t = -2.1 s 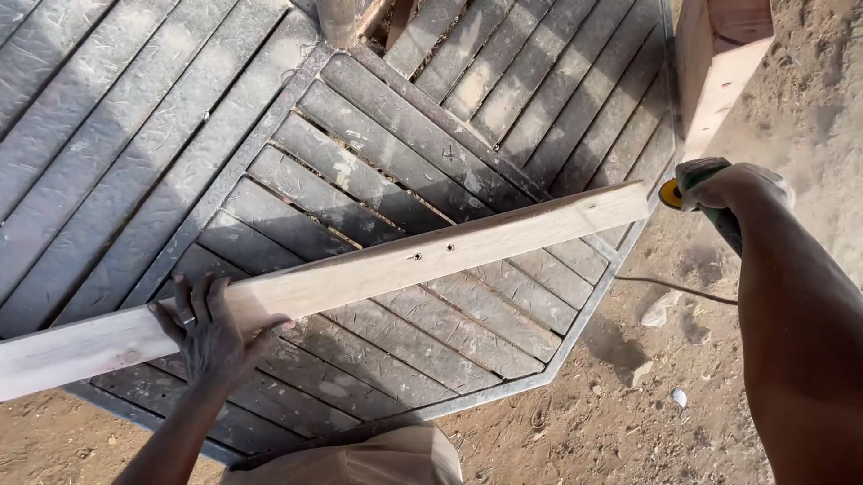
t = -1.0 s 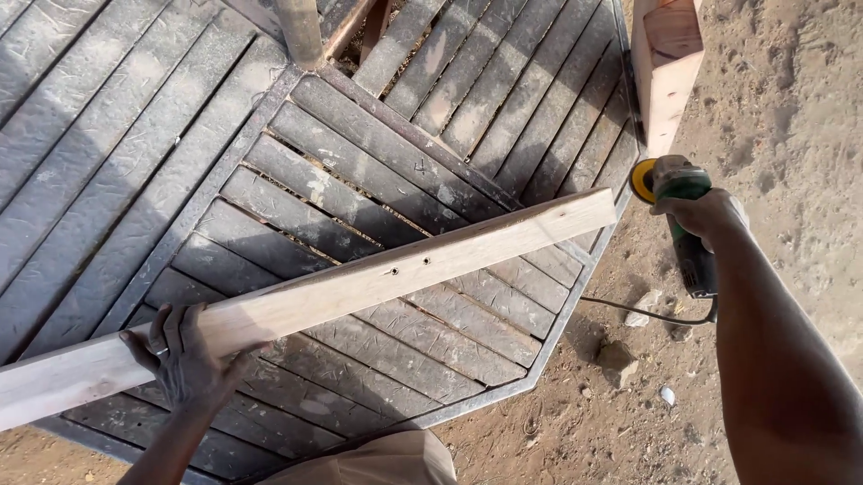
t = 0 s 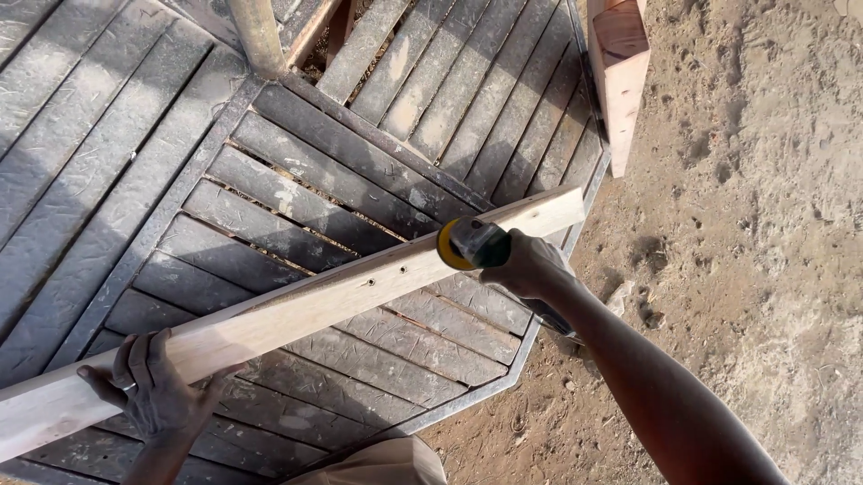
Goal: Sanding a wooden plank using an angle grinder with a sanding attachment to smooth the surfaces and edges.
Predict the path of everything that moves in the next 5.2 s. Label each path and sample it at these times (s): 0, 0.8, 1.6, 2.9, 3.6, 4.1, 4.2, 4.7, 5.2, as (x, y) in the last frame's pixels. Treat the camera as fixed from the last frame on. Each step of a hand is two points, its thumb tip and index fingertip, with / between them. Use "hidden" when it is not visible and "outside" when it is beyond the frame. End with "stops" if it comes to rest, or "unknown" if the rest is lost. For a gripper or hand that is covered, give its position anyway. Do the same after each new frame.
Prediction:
long pale wooden plank: (236, 337) (210, 353) (150, 417) (250, 340) (386, 318) (392, 301) (401, 293) (391, 307) (359, 328)
green angle grinder with yellow disc: (506, 267) (657, 269) (483, 437) outside outside (533, 385) (534, 350) (503, 301) (355, 335)
left hand: (238, 368)/(161, 332) (238, 374)/(157, 346) (171, 436)/(140, 405) outside outside outside outside outside outside
right hand: (480, 278)/(504, 247) (627, 262)/(667, 257) (452, 437)/(495, 418) outside outside (498, 379)/(519, 369) (501, 346)/(525, 337) (470, 298)/(492, 295) (317, 346)/(356, 329)

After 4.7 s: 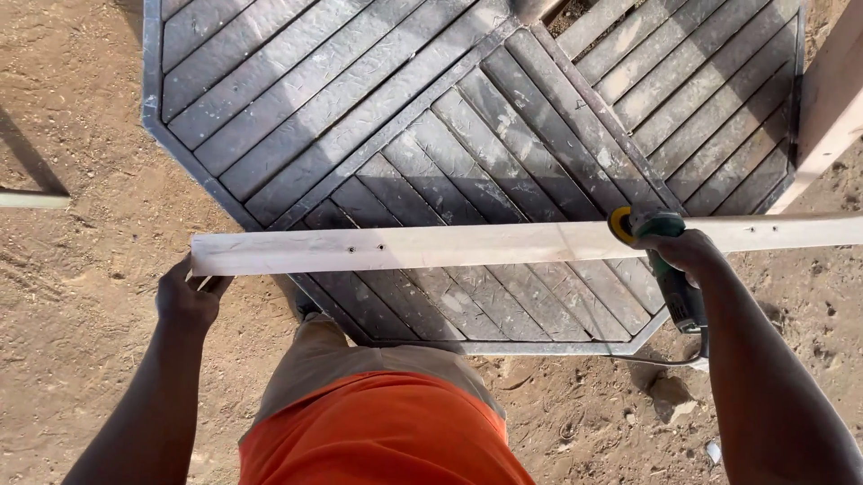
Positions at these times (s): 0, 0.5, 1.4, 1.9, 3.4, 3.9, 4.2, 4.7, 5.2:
long pale wooden plank: (546, 242) (529, 243) (456, 244) (486, 245) (525, 250) (535, 253) (531, 247) (438, 232) (398, 229)
green angle grinder with yellow disc: (666, 260) (535, 241) (237, 238) (332, 282) (727, 324) (692, 286) (607, 260) (405, 216) (218, 174)
left hand: (198, 259)/(197, 250) (201, 256)/(212, 251) (219, 270)/(230, 254) (235, 223)/(253, 247) (199, 209)/(192, 199) (196, 211)/(194, 202) (200, 203)/(197, 199) (185, 204)/(194, 194) (184, 222)/(195, 195)
right hand: (634, 249)/(653, 254) (503, 239)/(532, 240) (191, 257)/(237, 235) (284, 279)/(335, 263) (694, 308)/(713, 312) (659, 275)/(680, 284) (572, 252)/(601, 259) (366, 223)/(405, 217) (167, 190)/(219, 173)

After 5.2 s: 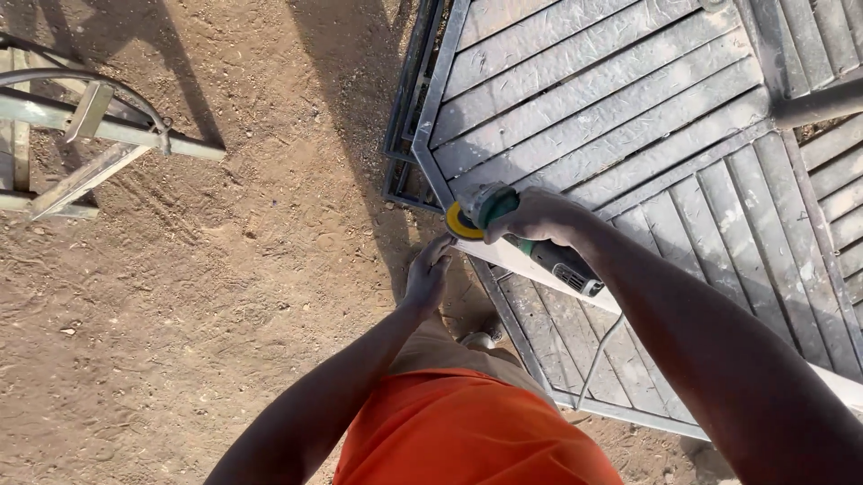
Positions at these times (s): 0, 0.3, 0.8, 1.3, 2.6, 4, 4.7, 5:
long pale wooden plank: (701, 337) (707, 329) (733, 357) (701, 351) (664, 343) (686, 333) (708, 348) (715, 358)
green angle grinder with yellow disc: (523, 234) (599, 240) (698, 430) outside (836, 441) (505, 210) (663, 413) (691, 461)
left hand: (446, 254)/(456, 229) (468, 205)/(457, 228) (459, 228)/(444, 221) (426, 212)/(409, 206) (420, 216)/(417, 212) (417, 211)/(426, 215) (462, 175)/(437, 184) (461, 177)/(448, 169)
right hand: (481, 240)/(510, 227) (546, 231)/(574, 223) (668, 402)/(675, 400) (715, 475)/(717, 480) (808, 417)/(819, 428) (464, 203)/(490, 197) (635, 381)/(648, 391) (667, 429)/(677, 431)

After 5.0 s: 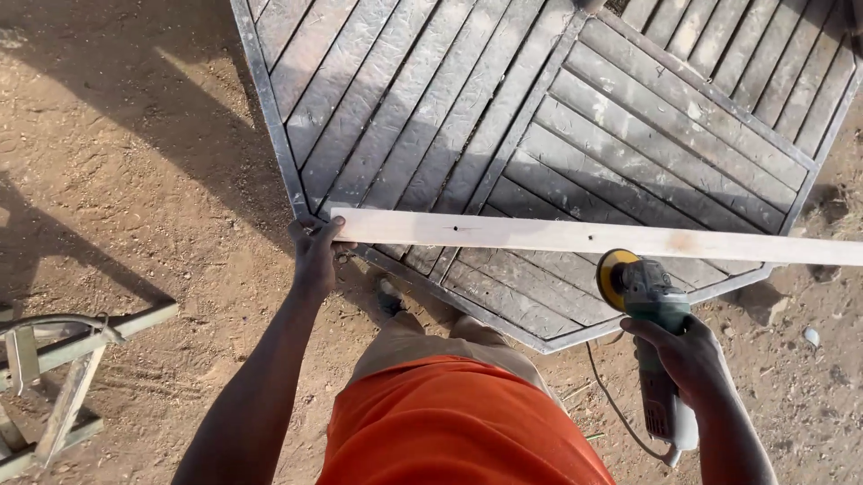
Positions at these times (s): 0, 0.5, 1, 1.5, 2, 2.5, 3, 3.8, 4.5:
long pale wooden plank: (634, 241) (623, 256) (603, 260) (598, 260) (621, 259) (596, 264) (541, 276) (557, 274) (553, 271)
green angle grinder with yellow disc: (655, 344) (688, 373) (792, 338) (837, 276) (733, 274) (559, 259) (408, 247) (462, 283) (462, 312)
left hand: (340, 222)/(329, 221) (313, 267)/(292, 273) (299, 267)/(294, 271) (290, 279)/(293, 273) (301, 280)/(298, 270) (300, 277)/(299, 266) (300, 282)/(302, 264) (289, 265)/(306, 250) (269, 251)/(298, 252)
right hand: (622, 329)/(634, 323) (658, 351)/(667, 354) (761, 323)/(773, 326) (804, 268)/(825, 265) (695, 269)/(718, 272) (522, 267)/(547, 258) (370, 269)/(399, 247) (429, 303)/(464, 260) (432, 327)/(469, 300)

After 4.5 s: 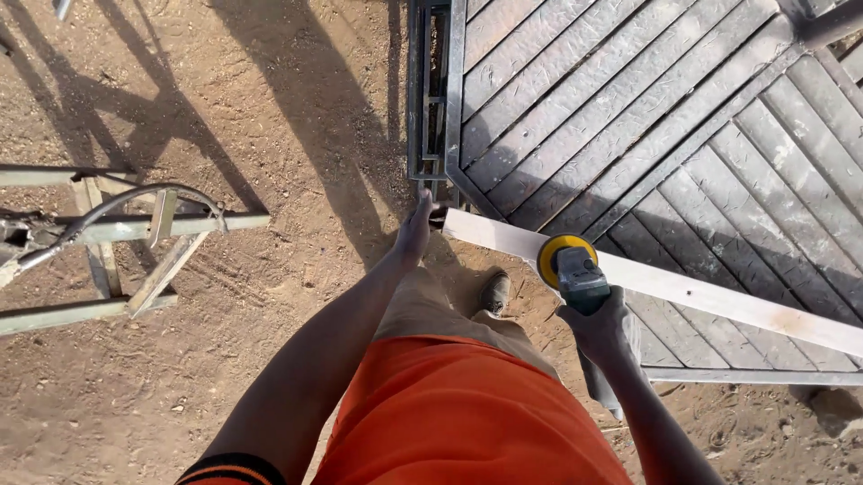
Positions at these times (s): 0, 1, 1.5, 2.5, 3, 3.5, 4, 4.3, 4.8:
long pale wooden plank: (715, 299) (693, 286) (703, 288) (721, 302) (723, 307) (724, 307) (718, 305) (722, 304) (729, 302)
green angle grinder with yellow disc: (588, 310) (472, 288) (476, 293) (525, 347) (533, 352) (536, 350) (525, 318) (523, 345) (530, 372)
left hand: (428, 191)/(438, 202) (429, 168)/(456, 209) (433, 164)/(459, 204) (449, 237)/(451, 235) (450, 241)/(456, 234) (458, 233)/(457, 224) (485, 229)/(488, 223) (512, 245)/(526, 228) (466, 240)/(473, 241)
right hand: (555, 313)/(595, 301) (452, 293)/(488, 291) (458, 298)/(494, 300) (500, 335)/(540, 348) (508, 339)/(549, 355) (512, 340)/(552, 351) (500, 315)/(540, 323) (496, 338)/(535, 353) (499, 363)/(539, 381)

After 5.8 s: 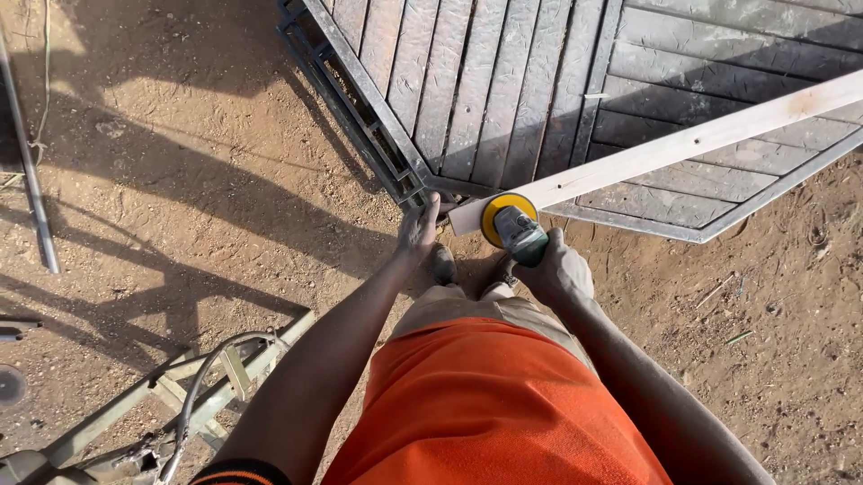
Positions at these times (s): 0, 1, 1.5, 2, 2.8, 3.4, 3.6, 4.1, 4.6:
long pale wooden plank: (721, 132) (736, 122) (757, 119) (766, 113) (770, 114) (758, 120) (764, 117) (751, 121) (737, 128)
green angle grinder with yellow disc: (530, 252) (627, 238) (545, 242) (696, 190) outside (744, 151) outside (577, 195) (653, 176)
left hand: (435, 195)/(441, 213) (423, 184)/(450, 203) (415, 186)/(440, 203) (413, 196)/(433, 210) (451, 206)/(451, 209) (446, 208)/(444, 213) (446, 207)/(444, 211) (448, 206)/(444, 211) (431, 208)/(434, 210)
right hand: (514, 266)/(547, 248) (597, 240)/(640, 235) (532, 262)/(565, 245) (667, 201)/(710, 188) (835, 131)/outside (727, 170)/(758, 147) (850, 129)/outside (582, 213)/(597, 183) (633, 189)/(663, 170)

